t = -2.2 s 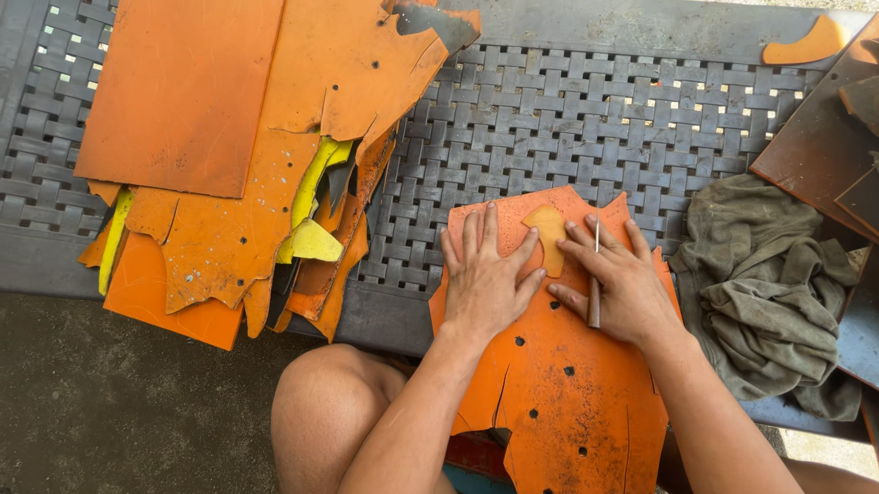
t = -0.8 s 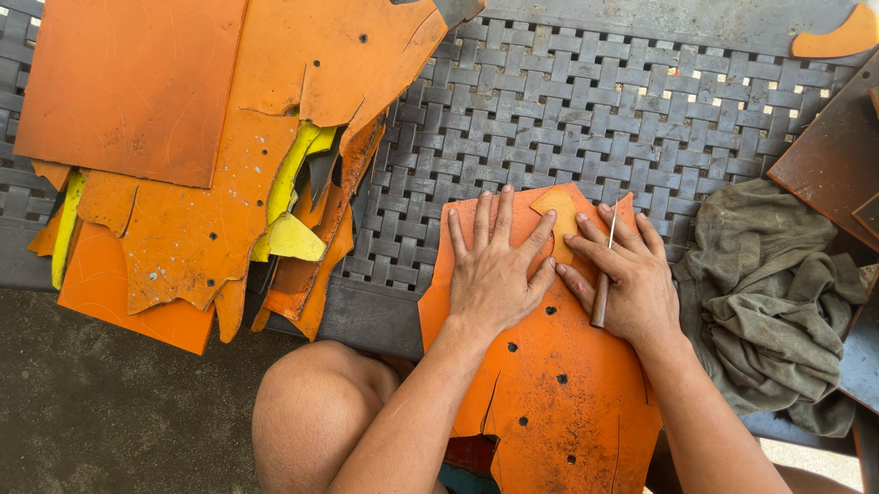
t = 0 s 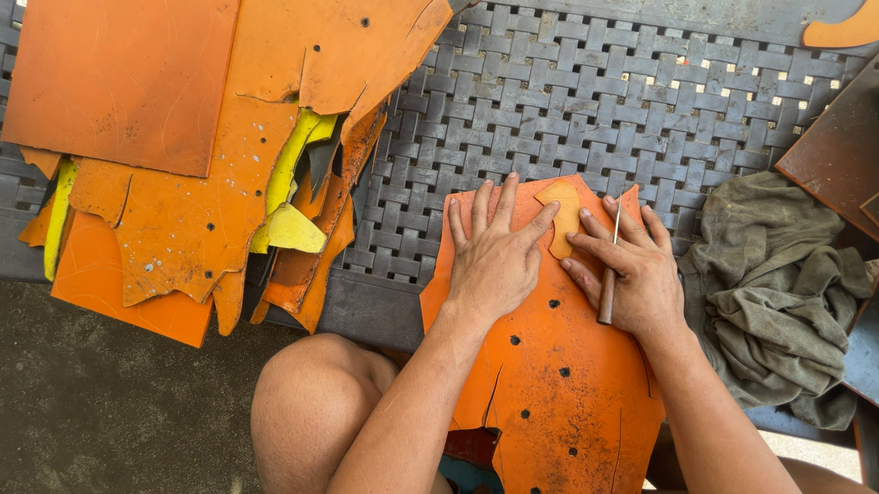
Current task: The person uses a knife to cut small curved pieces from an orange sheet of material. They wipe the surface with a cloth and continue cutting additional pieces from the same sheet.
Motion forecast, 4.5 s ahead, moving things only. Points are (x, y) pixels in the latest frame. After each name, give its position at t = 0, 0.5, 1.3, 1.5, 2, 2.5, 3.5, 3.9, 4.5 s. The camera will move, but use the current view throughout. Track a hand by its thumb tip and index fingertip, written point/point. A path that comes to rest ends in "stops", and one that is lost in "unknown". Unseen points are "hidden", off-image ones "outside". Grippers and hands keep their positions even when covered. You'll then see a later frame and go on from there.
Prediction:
left hand: (531, 247)/(555, 206) (544, 243)/(554, 207) (557, 245)/(556, 206) (557, 245)/(556, 205) (548, 245)/(557, 213) (544, 245)/(559, 214) (550, 245)/(560, 215) (550, 246)/(560, 214) (535, 243)/(560, 216)

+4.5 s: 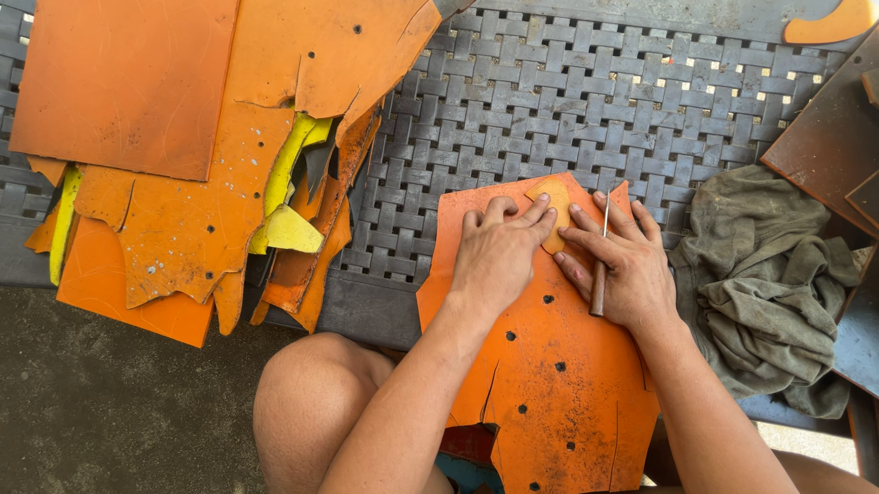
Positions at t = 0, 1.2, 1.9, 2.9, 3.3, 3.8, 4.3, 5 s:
small curved light-orange template: (555, 206) (556, 203) (555, 206) (552, 213) (551, 215) (546, 227) (553, 235) (550, 212)
thin knife with brown handle: (600, 262) (626, 123) (620, 284) (648, 320) (660, 143) (550, 164) (510, 203) (565, 114)
left hand: (528, 242)/(551, 215) (523, 233)/(547, 200) (538, 228)/(542, 213) (565, 226)/(570, 224) (588, 248)/(572, 232) (597, 256)/(581, 246) (596, 256)/(582, 248) (583, 246)/(568, 217)
right hand: (558, 259)/(564, 233) (585, 118)/(579, 150) (589, 250)/(586, 274) (631, 268)/(619, 258) (593, 133)/(582, 162) (518, 184)/(534, 205) (490, 199)/(516, 192) (530, 126)/(541, 157)

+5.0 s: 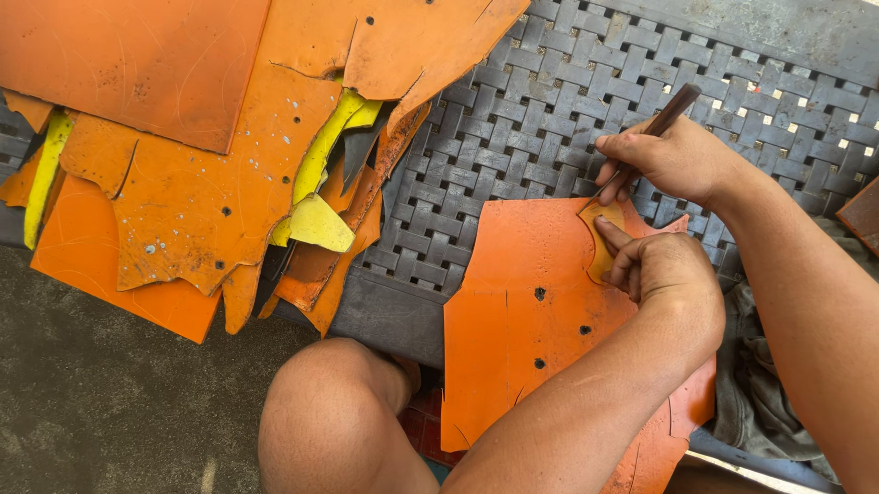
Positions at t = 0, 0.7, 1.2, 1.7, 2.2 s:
large jagged orange sheet with holes: (570, 350) (570, 350) (570, 350) (563, 354) (538, 358)
small curved light-orange template: (602, 237) (604, 232) (525, 323) (514, 317) (509, 339)
thin knife with brown handle: (648, 134) (745, 107) (722, 448) (696, 378) (650, 407)
left hand: (635, 283)/(620, 247) (682, 287)/(628, 272) (525, 400)/(506, 362) (494, 354)/(481, 319) (475, 322)/(488, 309)
right hand: (603, 142)/(607, 177) (695, 132)/(726, 159) (678, 413)/(694, 391) (633, 383)/(705, 362) (594, 409)/(649, 394)

